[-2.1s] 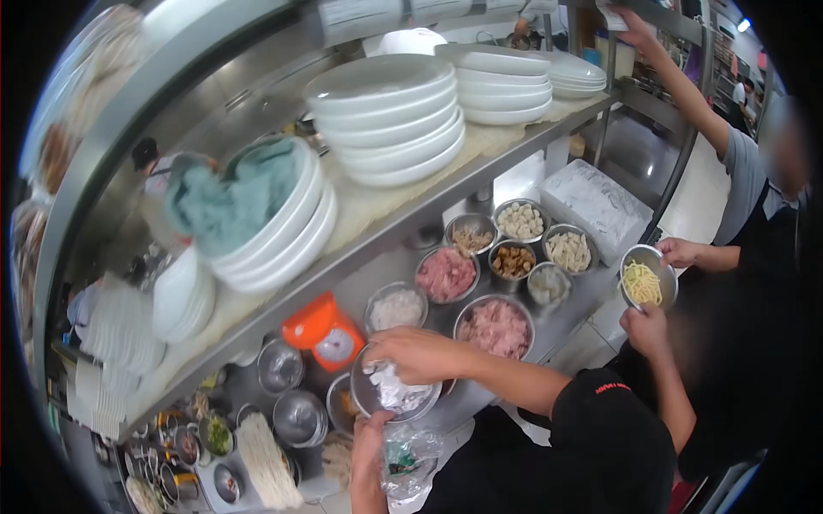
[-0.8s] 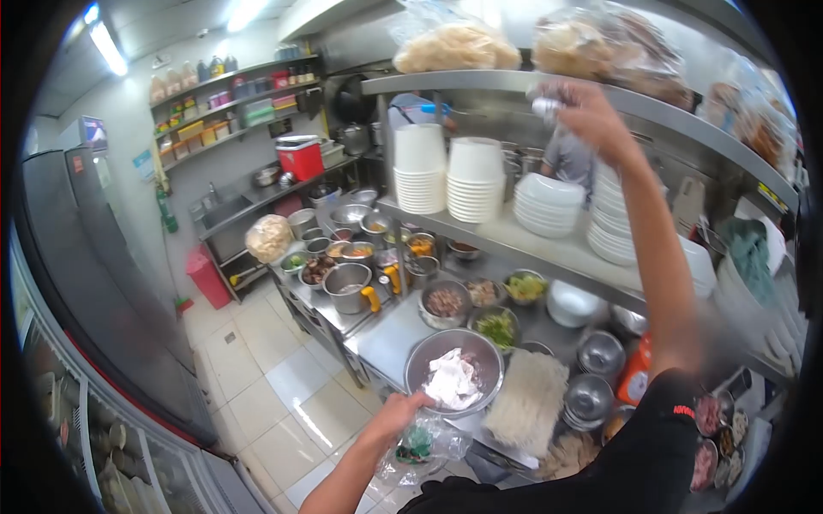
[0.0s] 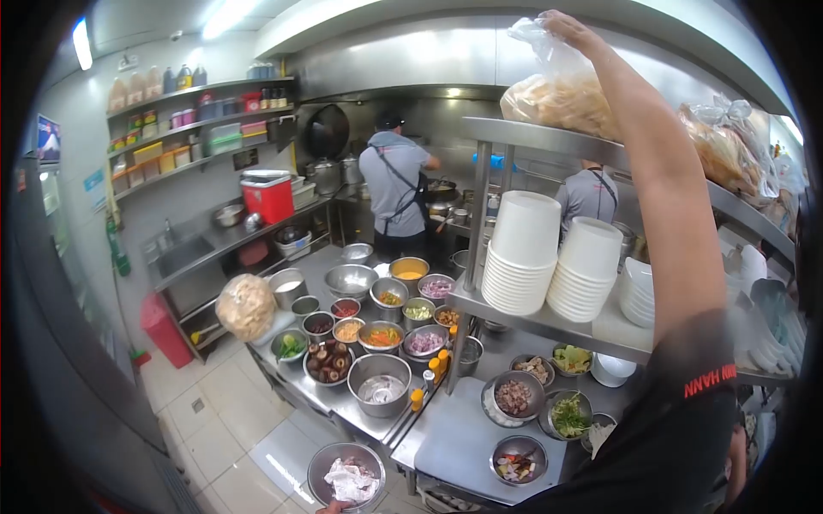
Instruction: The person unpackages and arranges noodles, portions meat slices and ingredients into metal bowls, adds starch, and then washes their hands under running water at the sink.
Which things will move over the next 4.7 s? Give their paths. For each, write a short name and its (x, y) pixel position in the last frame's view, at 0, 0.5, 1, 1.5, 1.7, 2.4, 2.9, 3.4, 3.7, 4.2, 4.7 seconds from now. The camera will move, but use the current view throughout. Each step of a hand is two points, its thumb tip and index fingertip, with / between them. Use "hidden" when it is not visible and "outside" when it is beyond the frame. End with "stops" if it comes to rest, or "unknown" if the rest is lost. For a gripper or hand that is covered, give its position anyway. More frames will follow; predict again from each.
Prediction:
metal bowl of meat and starch: (346, 478) (330, 432) (342, 435) (332, 440) (335, 438) (356, 436) (361, 431) (364, 429) (365, 431) (363, 438) (361, 441)
crumpled clear plastic wrapper with green print: hidden hidden (348, 473) (347, 501) (349, 497) (368, 479) (370, 473) (373, 471) (374, 472) hidden hidden
large clear bag of fried pieces with loose top: (561, 98) (584, 101) (567, 95) (574, 81) (577, 84) (575, 94) stops
left hand: (339, 501)/(353, 504) (315, 448)/(327, 456) (330, 456)/(341, 461) (326, 463)/(334, 469) (329, 460)/(337, 466) (342, 456)/(351, 466) (343, 448)/(354, 461) (347, 448)/(358, 457) (348, 451)/(360, 458) (349, 459)/(359, 462) (348, 464)/(356, 466)
right hand: (552, 21)/(542, 17) (629, 59)/(631, 55) (576, 16)/(584, 16) (585, 42)/(581, 43) (587, 35)/(578, 40) (583, 47)/(591, 43) (601, 62)/(613, 61) (620, 82)/(617, 83) (610, 79)/(611, 77) (597, 51)/(599, 54) (589, 48)/(589, 44)

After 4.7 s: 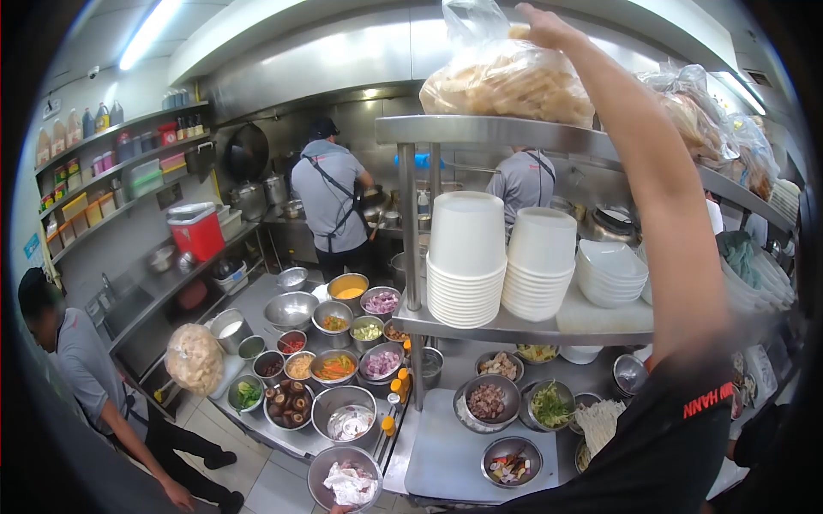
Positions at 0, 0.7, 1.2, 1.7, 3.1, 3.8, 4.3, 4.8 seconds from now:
handful of golden fried pieces: hidden hidden hidden hidden hidden hidden (525, 23) (548, 21)
left hand: (340, 506)/(348, 505) (344, 512)/(352, 508) outside/(353, 512) outside/(353, 513) (346, 512)/(362, 513) outside stops
right hand: (521, 30)/(520, 26) (518, 49)/(526, 52) (538, 61)/(538, 56) (517, 42)/(514, 28) (538, 65)/(539, 52) (534, 41)/(534, 34) (534, 30)/(535, 29) (528, 4)/(525, 11)

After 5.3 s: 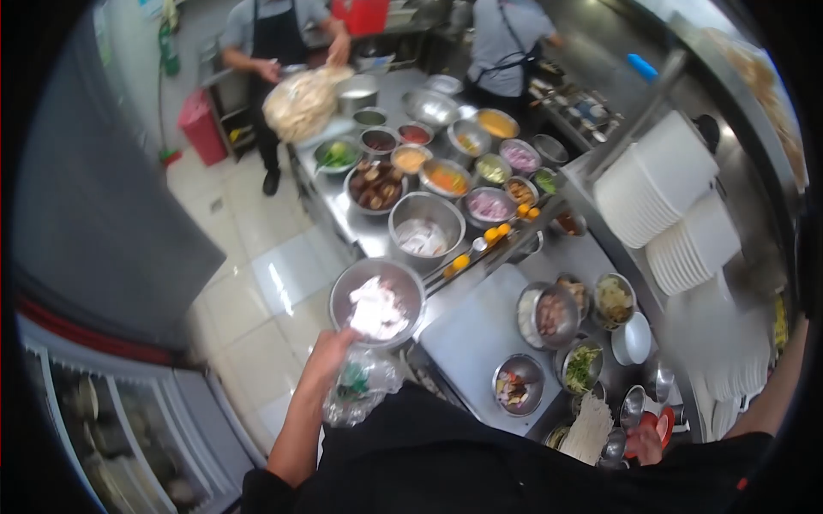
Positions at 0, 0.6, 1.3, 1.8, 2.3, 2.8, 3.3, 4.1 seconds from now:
metal bowl of meat and starch: (377, 303) (356, 284) (286, 193) (341, 98) (416, 101) (311, 39) hidden hidden
crumpled clear plastic wrapper with green print: (360, 385) (340, 366) (252, 254) (245, 142) (196, 124) (232, 77) (329, 22) hidden
handful of golden fried pieces: (730, 109) (424, 200) (300, 187) (353, 95) (423, 101) (311, 40) hidden hidden
left hand: (355, 331)/(359, 341) (334, 309)/(339, 322) (259, 207)/(263, 222) (250, 115)/(253, 123) (186, 109)/(189, 114) (227, 71)/(230, 73) (286, 15)/(294, 18) (167, 120)/(167, 123)
right hand: (769, 130)/(771, 131) (402, 212)/(412, 205) (305, 188)/(313, 198) (358, 91)/(359, 98) (417, 99)/(420, 102) (302, 48)/(316, 37) (320, 28)/(335, 19) outside

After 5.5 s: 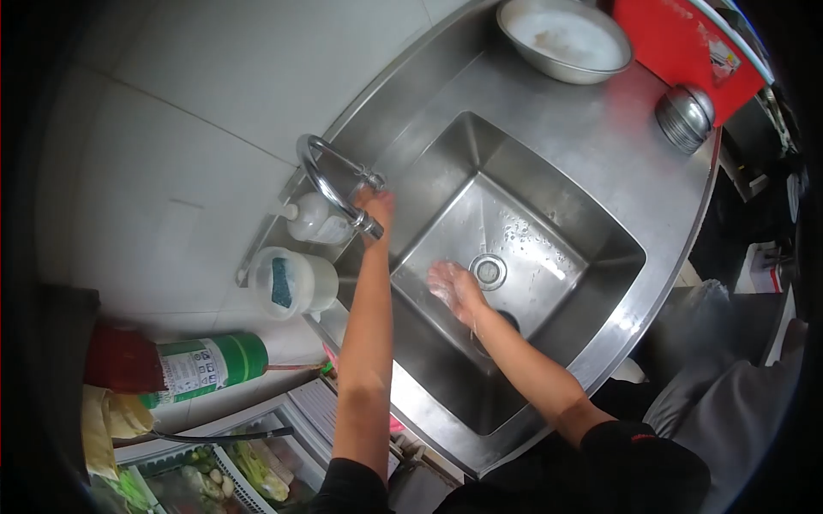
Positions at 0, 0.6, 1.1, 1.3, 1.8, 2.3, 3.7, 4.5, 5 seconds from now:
chrome faucet handle: (374, 184) (374, 182) (374, 182) (374, 182) (374, 182) (380, 183) (439, 378) hidden hidden
left hand: (369, 179)/(373, 184) (424, 268)/(436, 261) (415, 261)/(425, 255) (423, 267)/(428, 259) (367, 217)/(369, 212) (370, 201)/(371, 188) (607, 464)/(604, 462) (570, 453)/(567, 445) (576, 459)/(578, 450)
right hand: (446, 261)/(434, 261) (413, 260)/(410, 256) (408, 239)/(407, 247) (413, 239)/(409, 249) (423, 269)/(418, 269) (437, 269)/(437, 268) outside (478, 508)/(475, 507) (474, 510)/(470, 509)

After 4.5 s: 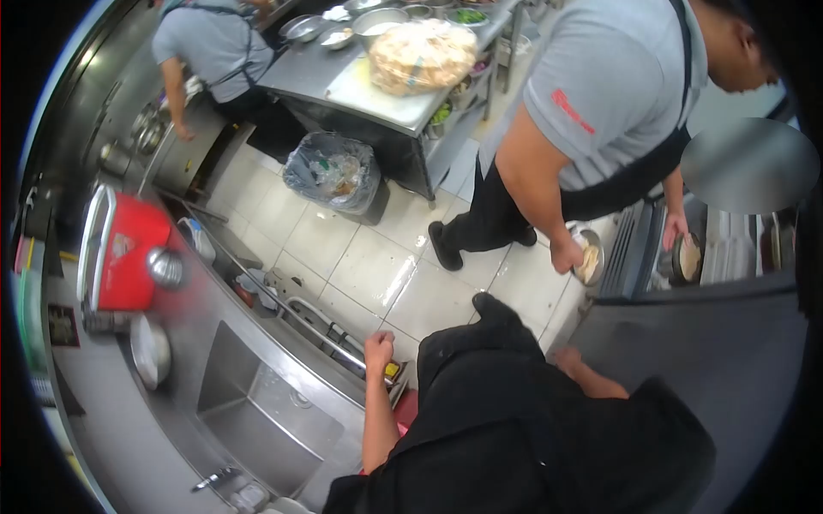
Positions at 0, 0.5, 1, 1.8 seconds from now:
left hand: (390, 331)/(389, 331) (402, 316)/(398, 314) (429, 207)/(426, 206) (384, 262)/(381, 260)
right hand: (551, 355)/(555, 355) (547, 365)/(552, 365) (555, 351)/(557, 357) (531, 348)/(527, 357)

